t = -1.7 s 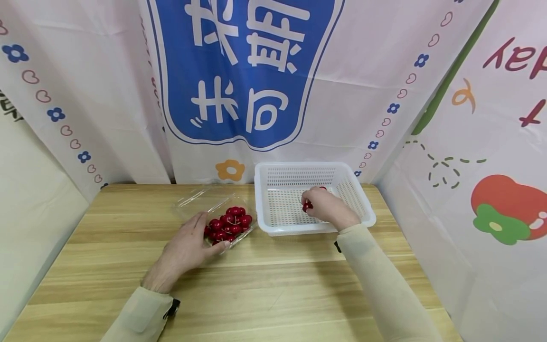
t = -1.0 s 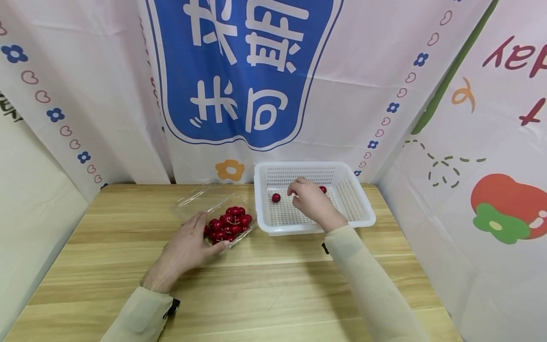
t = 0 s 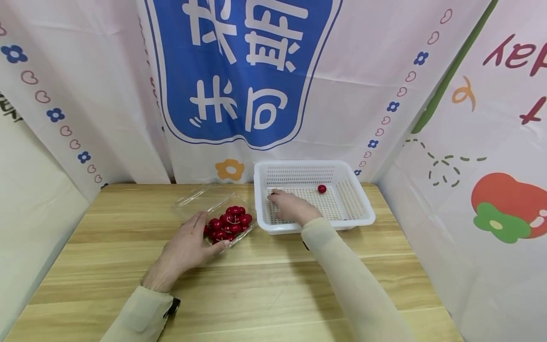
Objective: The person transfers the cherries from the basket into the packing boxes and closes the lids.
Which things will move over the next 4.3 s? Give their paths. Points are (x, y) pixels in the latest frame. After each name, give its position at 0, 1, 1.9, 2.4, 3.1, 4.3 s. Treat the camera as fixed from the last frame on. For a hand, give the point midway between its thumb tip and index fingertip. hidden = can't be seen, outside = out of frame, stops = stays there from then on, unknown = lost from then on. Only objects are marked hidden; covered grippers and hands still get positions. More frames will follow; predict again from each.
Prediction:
red cherry: (274, 198) (272, 199) (253, 196) (242, 206) hidden (245, 211)
right hand: (265, 206) (262, 202) (242, 197) (231, 207) (234, 204) (296, 197)

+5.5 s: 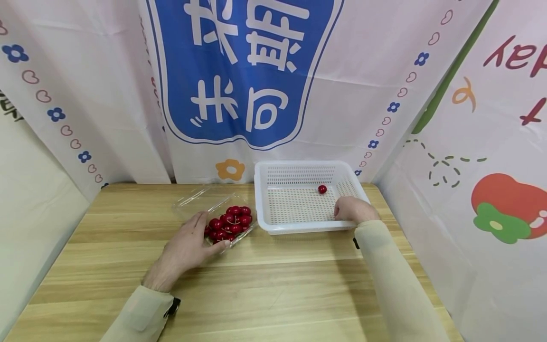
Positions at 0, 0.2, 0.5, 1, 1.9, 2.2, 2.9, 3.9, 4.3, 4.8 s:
red cherry: hidden hidden hidden hidden (294, 197) (282, 195) (254, 197) (223, 209) (221, 211) (218, 214)
right hand: (330, 220) (330, 222) (332, 221) (319, 212) (283, 200) (271, 197) (242, 199) (215, 211) (213, 214) (221, 207)

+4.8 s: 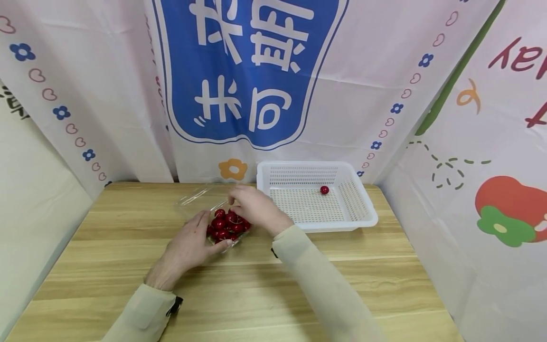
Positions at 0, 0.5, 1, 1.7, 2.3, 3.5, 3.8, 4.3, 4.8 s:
red cherry: (324, 190) (324, 190) (324, 190) hidden hidden (311, 199) (302, 198) (284, 196) (266, 201)
right hand: (224, 206) (254, 192) (281, 188) (305, 191) (310, 196) (301, 203) (290, 201) (272, 198) (253, 202)

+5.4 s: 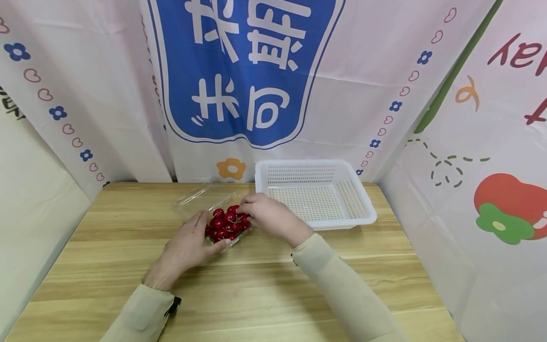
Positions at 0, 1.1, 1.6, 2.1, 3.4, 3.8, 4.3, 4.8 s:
clear plastic box with hinged lid: (227, 221) (219, 222) (194, 226) (190, 227) stops
left hand: (213, 226) (206, 227) (176, 230) (156, 209) (134, 201) (140, 197) (148, 201) (167, 220)
right hand: (235, 217) (229, 223) (222, 229) (216, 235) (216, 236) (214, 239) stops

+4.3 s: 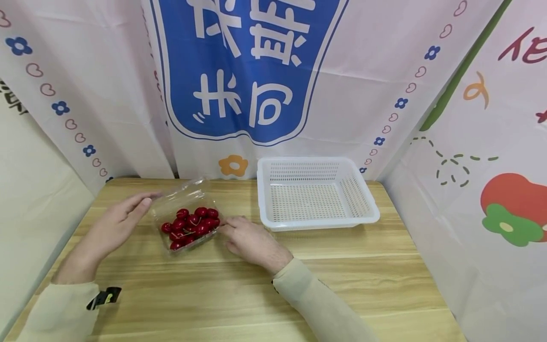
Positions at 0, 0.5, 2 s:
left hand: (149, 197) (169, 216) unknown

